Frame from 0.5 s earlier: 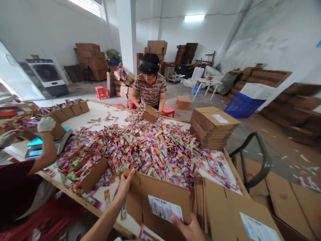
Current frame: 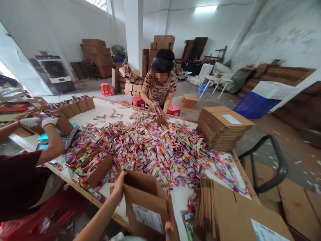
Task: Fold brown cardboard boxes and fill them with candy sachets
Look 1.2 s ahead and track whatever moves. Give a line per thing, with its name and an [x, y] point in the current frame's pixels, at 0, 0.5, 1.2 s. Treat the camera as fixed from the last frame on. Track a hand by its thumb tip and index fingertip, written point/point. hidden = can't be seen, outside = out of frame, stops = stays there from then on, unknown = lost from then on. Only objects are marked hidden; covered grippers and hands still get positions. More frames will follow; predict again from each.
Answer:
brown cardboard box with shipping label: [145, 206] [152, 211] [153, 209]
left hand: [125, 174]/[130, 175] [142, 201]/[141, 186] [141, 204]/[141, 192]

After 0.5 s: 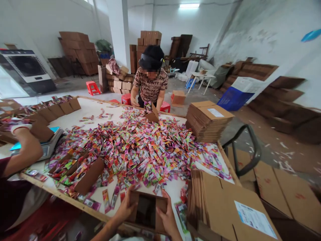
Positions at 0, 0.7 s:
right hand: [159, 205]/[161, 193] [162, 206]/[162, 202]

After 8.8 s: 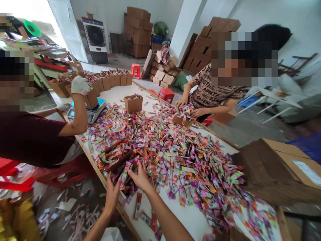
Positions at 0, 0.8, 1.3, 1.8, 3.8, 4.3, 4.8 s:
brown cardboard box with shipping label: [126, 178] [129, 176] [128, 178] [126, 167] [124, 157] stops
left hand: [119, 177]/[111, 170] [133, 170]/[139, 161] [151, 174]/[150, 158] [131, 164]/[131, 159] unknown
right hand: [129, 171]/[136, 160] [143, 165]/[147, 160] unknown

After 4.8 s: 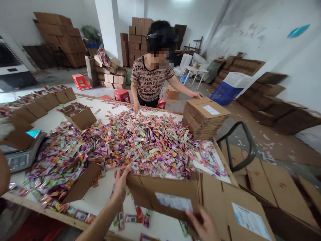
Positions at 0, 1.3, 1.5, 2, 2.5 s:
brown cardboard box with shipping label: [163, 197] [141, 210] [138, 217] [140, 213] [140, 220]
left hand: [130, 167]/[130, 168] [129, 206]/[126, 184] [123, 212]/[127, 200] [124, 227]/[128, 205] [129, 216]/[127, 202]
right hand: [189, 209]/[189, 203] [150, 215]/[157, 194] [155, 217]/[153, 207] [160, 217]/[155, 215] [153, 226]/[159, 210]

